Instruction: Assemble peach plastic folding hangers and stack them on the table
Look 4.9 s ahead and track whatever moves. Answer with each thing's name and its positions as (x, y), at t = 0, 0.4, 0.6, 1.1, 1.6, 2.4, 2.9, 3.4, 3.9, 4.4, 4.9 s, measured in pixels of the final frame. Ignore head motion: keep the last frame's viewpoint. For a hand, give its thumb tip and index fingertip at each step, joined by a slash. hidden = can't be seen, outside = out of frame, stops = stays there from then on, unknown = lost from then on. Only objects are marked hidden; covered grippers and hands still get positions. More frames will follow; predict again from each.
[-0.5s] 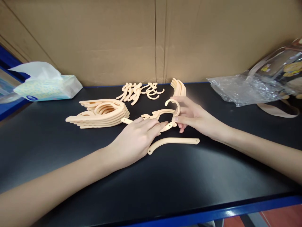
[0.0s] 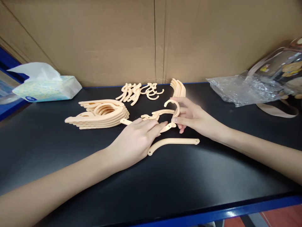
peach plastic hanger hook: (178, 105) (178, 105) (178, 106) (178, 106) (178, 107) (153, 102) (155, 102) (156, 104) (160, 109) (162, 111) (165, 108)
peach plastic hanger arm: (151, 128) (151, 128) (151, 128) (150, 128) (151, 130) (147, 140) (139, 146) (137, 148) (138, 151) (138, 153) (141, 152)
peach plastic hanger arm: (172, 141) (172, 141) (172, 141) (172, 141) (172, 141) (164, 149) (167, 135) (174, 132) (174, 131) (172, 137) (172, 138)
left hand: (154, 133)/(167, 125) (153, 134)/(166, 125) (154, 134)/(166, 125) (154, 134)/(165, 124) (155, 136)/(168, 126) (162, 134)/(166, 128) (161, 122)/(163, 129) (160, 122)/(167, 121) (163, 127)/(166, 134) (164, 133)/(169, 137) (165, 134)/(172, 138)
right hand: (173, 121)/(169, 101) (172, 121)/(170, 103) (172, 121)/(171, 104) (172, 121)/(170, 104) (170, 123)/(172, 105) (170, 159)/(169, 148) (175, 133)/(165, 134) (168, 137)/(176, 136) (167, 135)/(177, 132) (166, 143)/(175, 136) (167, 143)/(171, 135)

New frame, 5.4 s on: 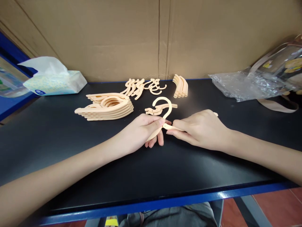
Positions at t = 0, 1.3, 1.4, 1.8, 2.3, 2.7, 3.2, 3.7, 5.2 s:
peach plastic hanger hook: (168, 100) (180, 114) (180, 113) (175, 108) (170, 103) (178, 103) (178, 106) (178, 107) (185, 98)
peach plastic hanger arm: (151, 136) (144, 137) (143, 136) (149, 132) (171, 132) (178, 127) (179, 125) (180, 125) (176, 115)
peach plastic hanger arm: (174, 128) (184, 112) (184, 107) (178, 103) (176, 93) (178, 97) (178, 101) (178, 103) (193, 93)
small peach hanger end piece: (154, 112) (154, 112) (154, 112) (154, 112) (154, 112) hidden hidden hidden (156, 118)
left hand: (169, 121)/(166, 138) (177, 143)/(157, 144) (173, 140)/(156, 142) (174, 137)/(157, 138) (172, 138)/(165, 135) (168, 130)/(166, 126) (166, 128)/(167, 125) (161, 121)/(163, 111) (148, 114)/(163, 107)
right hand: (170, 131)/(180, 130) (180, 107)/(180, 106) (180, 107)/(179, 103) (174, 120)/(174, 119) (184, 106)/(176, 107) (189, 101)/(182, 96) (189, 104)/(182, 101) (191, 105)/(185, 108) (178, 116)/(180, 116)

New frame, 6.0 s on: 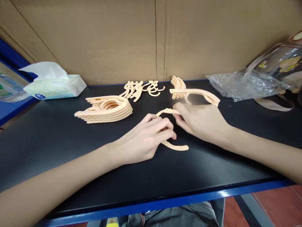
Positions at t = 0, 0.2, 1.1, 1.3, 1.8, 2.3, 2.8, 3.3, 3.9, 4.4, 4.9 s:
peach plastic hanger hook: (186, 97) (187, 98) (187, 96) (188, 96) (188, 95) (183, 97) (180, 97) (178, 102) (178, 105) stops
peach plastic hanger arm: (176, 112) (177, 112) (176, 112) (177, 112) (177, 111) (176, 117) (174, 120) (173, 123) stops
peach plastic hanger arm: (194, 91) (195, 92) (195, 90) (195, 90) (195, 88) (190, 91) (187, 89) (185, 94) (184, 98) (185, 100) (185, 101)
small peach hanger end piece: (172, 146) (173, 147) (166, 135) (164, 135) (165, 134) (155, 123) (162, 118) (158, 125) stops
left hand: (159, 135)/(173, 140) (170, 137)/(168, 132) (170, 139)/(163, 141) (165, 137)/(165, 137) (163, 137)/(166, 136) (160, 123)/(163, 117) (163, 121)/(156, 128) (165, 129)/(155, 128) (163, 126)/(152, 124) stops
right hand: (178, 113)/(182, 113) (178, 113)/(181, 112) (175, 114)/(183, 114) (175, 113)/(183, 114) (175, 113)/(183, 113) (172, 119)/(179, 117) (170, 123)/(178, 120) (170, 124)/(178, 123) stops

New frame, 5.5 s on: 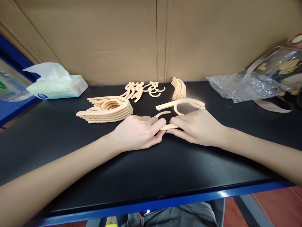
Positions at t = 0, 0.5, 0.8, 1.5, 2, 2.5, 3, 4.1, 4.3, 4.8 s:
peach plastic hanger hook: (176, 107) (170, 106) (173, 115) (171, 105) (175, 101) (174, 100) (172, 101) (167, 111) (166, 113) (166, 114)
peach plastic hanger arm: (172, 127) (173, 129) (179, 131) (178, 131) (175, 128) (175, 130) (172, 132) (173, 128) stops
peach plastic hanger arm: (181, 101) (173, 101) (172, 111) (174, 99) (177, 95) (177, 95) (176, 97) (169, 106) (169, 108) (168, 109)
small peach hanger end piece: hidden hidden hidden (157, 106) (169, 111) (171, 115) (171, 121) hidden hidden (164, 121)
left hand: (163, 129)/(155, 129) (163, 134)/(156, 134) (163, 137)/(154, 138) (159, 134)/(164, 133) (157, 124)/(164, 125) (157, 126)/(162, 127) (167, 136)/(161, 131) (161, 128)/(163, 128) (160, 123)/(159, 123) (160, 122)/(150, 127)
right hand: (170, 129)/(178, 127) (174, 126)/(178, 122) (178, 109)/(178, 112) (183, 107)/(178, 109) (186, 104)/(181, 106) (187, 104)/(181, 106) (181, 106)/(180, 109) (177, 114)/(174, 114) (176, 116)/(173, 116) (176, 118)/(171, 118)

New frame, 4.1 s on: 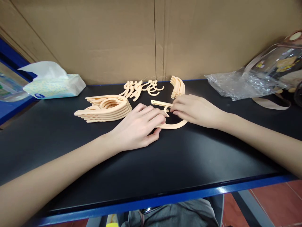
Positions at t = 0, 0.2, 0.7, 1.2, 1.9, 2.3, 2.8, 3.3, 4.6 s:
peach plastic hanger hook: (166, 109) (165, 112) (165, 112) (163, 114) (157, 120) (155, 120) (153, 120) hidden hidden
peach plastic hanger arm: (172, 127) (172, 125) (172, 124) (156, 123) (153, 107) (154, 108) (155, 111) (157, 111) (160, 108)
peach plastic hanger arm: (168, 105) (167, 107) (167, 107) (170, 113) (161, 129) (158, 129) (156, 129) (158, 128) (165, 120)
small peach hanger end piece: hidden hidden (163, 119) (158, 113) (156, 110) (157, 111) (157, 115) hidden (159, 111)
small peach hanger end piece: hidden hidden hidden hidden (166, 107) (170, 114) (187, 110) (181, 113) hidden
left hand: (160, 126)/(162, 127) (159, 121)/(158, 121) (159, 120)/(149, 125) (161, 121)/(150, 116) (149, 113)/(150, 113) (150, 112)/(151, 112) (147, 113)/(150, 113) (166, 132)/(160, 126) (164, 125)/(162, 128)
right hand: (175, 112)/(173, 113) (175, 114)/(172, 115) (175, 116)/(169, 116) (171, 130)/(164, 120) (173, 113)/(168, 110) (176, 112)/(174, 112) (181, 114)/(186, 111) (178, 116)/(182, 116) (175, 115)/(183, 125)

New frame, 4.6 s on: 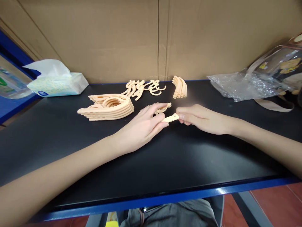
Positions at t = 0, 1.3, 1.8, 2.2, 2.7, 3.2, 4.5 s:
small peach hanger end piece: hidden (182, 113) (182, 113) (183, 113) (183, 114) (182, 117) (182, 120)
left hand: (167, 124)/(164, 127) (166, 122)/(168, 122) (166, 123)/(166, 124) (166, 121)/(163, 125) (166, 123)/(162, 127) (166, 124)/(165, 126) (166, 124)/(169, 125)
right hand: (177, 115)/(185, 125) (172, 119)/(188, 122) (171, 118)/(185, 122) (171, 117)/(185, 123) (172, 119)/(187, 127) (173, 120)/(187, 125) (175, 123)/(182, 118)

